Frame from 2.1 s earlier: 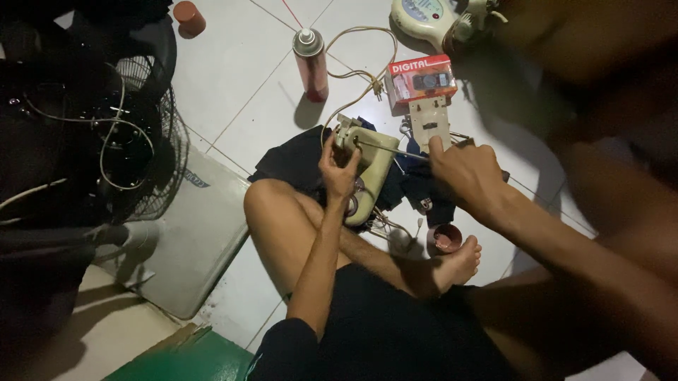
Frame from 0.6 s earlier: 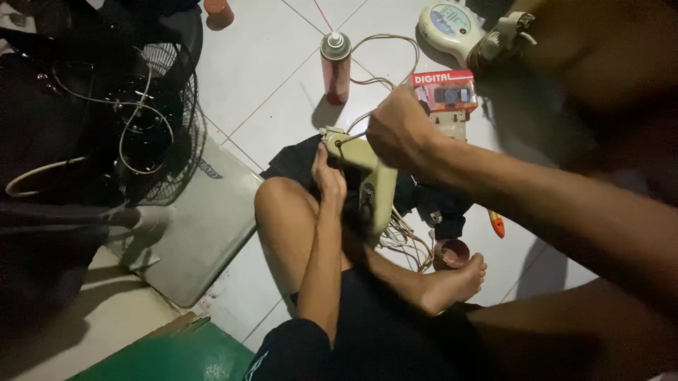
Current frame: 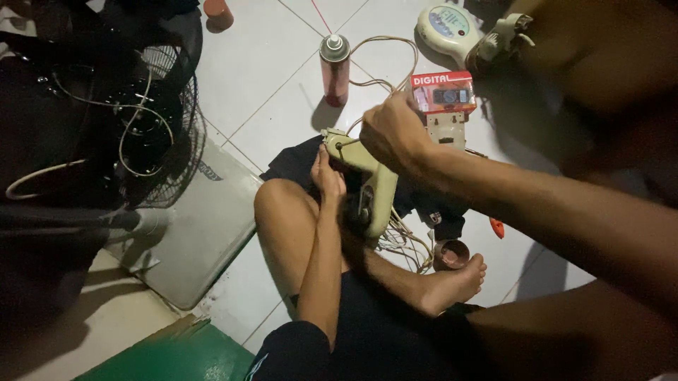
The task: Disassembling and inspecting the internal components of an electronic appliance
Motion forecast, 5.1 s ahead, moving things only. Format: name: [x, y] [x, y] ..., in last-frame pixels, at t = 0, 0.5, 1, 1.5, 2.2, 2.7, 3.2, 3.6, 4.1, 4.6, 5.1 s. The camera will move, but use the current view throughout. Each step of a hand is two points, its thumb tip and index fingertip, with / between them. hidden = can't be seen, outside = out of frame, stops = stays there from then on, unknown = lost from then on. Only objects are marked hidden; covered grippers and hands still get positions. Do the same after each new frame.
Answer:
black-handled screwdriver: [381, 127] [382, 122] [397, 116] [388, 124] [389, 127] [424, 125] [447, 177] [435, 168] stops
left hand: [322, 146]/[325, 142] [322, 147]/[324, 146] [325, 145]/[327, 142] [325, 145]/[327, 141] [327, 143]/[330, 141] [332, 142]/[335, 143] [341, 142]/[346, 142] [354, 146]/[357, 147] [356, 151]/[363, 149] [357, 152]/[362, 154] [357, 152]/[360, 155]
right hand: [388, 128]/[397, 131] [375, 114]/[387, 102] [376, 117]/[386, 110] [383, 127]/[395, 122] [391, 122]/[401, 119] [426, 130]/[433, 135] [441, 196]/[452, 185] [400, 155]/[404, 145] [373, 154]/[376, 150] [372, 155]/[379, 152] [369, 160]/[378, 146]

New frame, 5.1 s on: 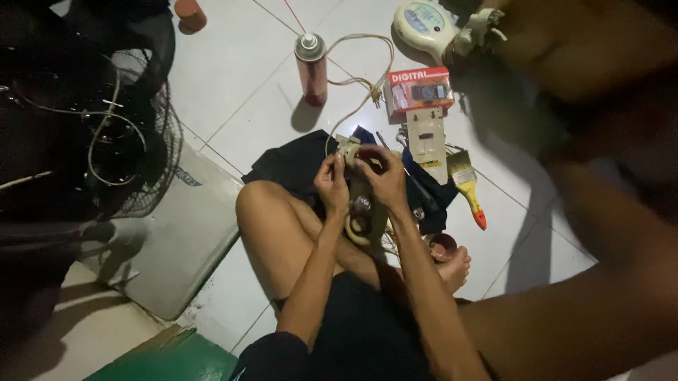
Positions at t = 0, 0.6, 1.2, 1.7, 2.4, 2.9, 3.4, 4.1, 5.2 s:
right hand: [352, 163]/[361, 149] [354, 163]/[359, 149] [362, 163]/[368, 148] [361, 160]/[365, 153] [366, 160]/[372, 148] [361, 167]/[366, 153] [362, 160]/[369, 154] [366, 162]/[370, 154] [369, 166]/[369, 150]

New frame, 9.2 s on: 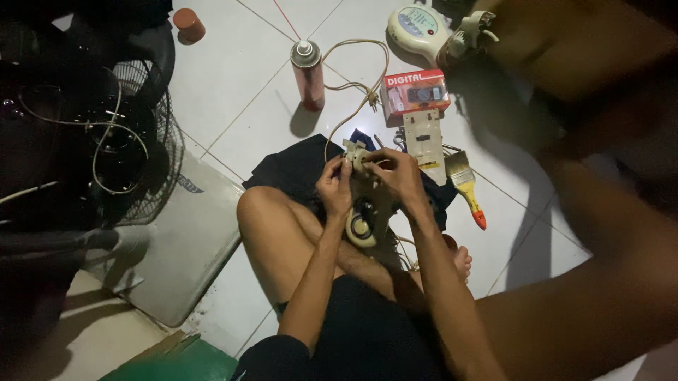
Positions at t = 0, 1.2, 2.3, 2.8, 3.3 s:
beige fan base housing with dial and cord: [369, 193] [370, 193] [378, 194] [382, 189] [343, 179]
small metal bolt: hidden hidden [388, 166] [395, 162] [355, 181]
left hand: [347, 162]/[348, 161] [350, 160]/[349, 159] [353, 161]/[350, 160] [341, 154]/[354, 151] [349, 175]/[349, 163]
right hand: [365, 167]/[367, 154] [368, 165]/[371, 160] [393, 167]/[385, 164] [400, 164]/[402, 158] [351, 184]/[356, 173]

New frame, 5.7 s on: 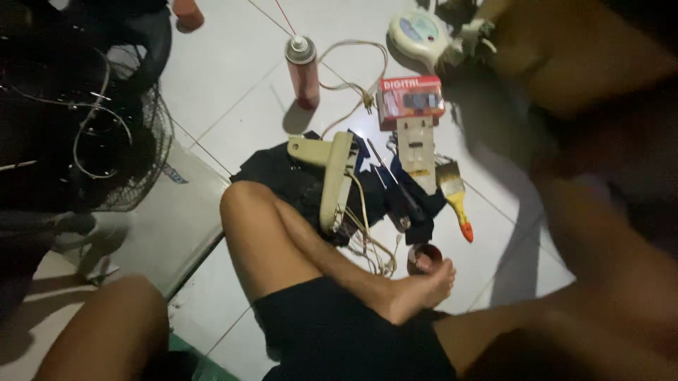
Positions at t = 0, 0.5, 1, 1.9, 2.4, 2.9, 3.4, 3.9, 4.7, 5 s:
beige fan base housing with dial and cord: [334, 175] [334, 175] [334, 175] [361, 175] [371, 186] stops

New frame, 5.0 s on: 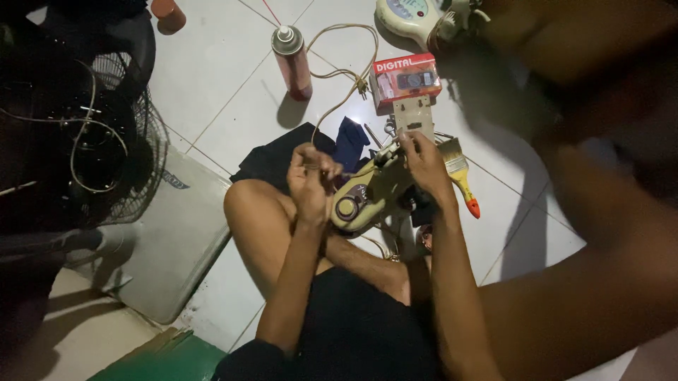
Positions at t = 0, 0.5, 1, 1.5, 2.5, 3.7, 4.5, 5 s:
beige fan base housing with dial and cord: [376, 188] [380, 187] [383, 188] [386, 190] [381, 185] [400, 213] [420, 215] [410, 228]
left hand: [310, 150]/[312, 152] [316, 187]/[341, 162] [377, 184]/[366, 160] [373, 180]/[370, 182] [375, 160]/[356, 157] [401, 209]/[374, 193] [420, 218]/[395, 162] [419, 211]/[392, 176]
right hand: [404, 136]/[399, 143] [399, 140]/[396, 141] [395, 144]/[393, 143] [404, 141]/[400, 140] [391, 138]/[397, 124] [459, 211]/[405, 172] [438, 175]/[418, 143] [437, 162]/[406, 156]

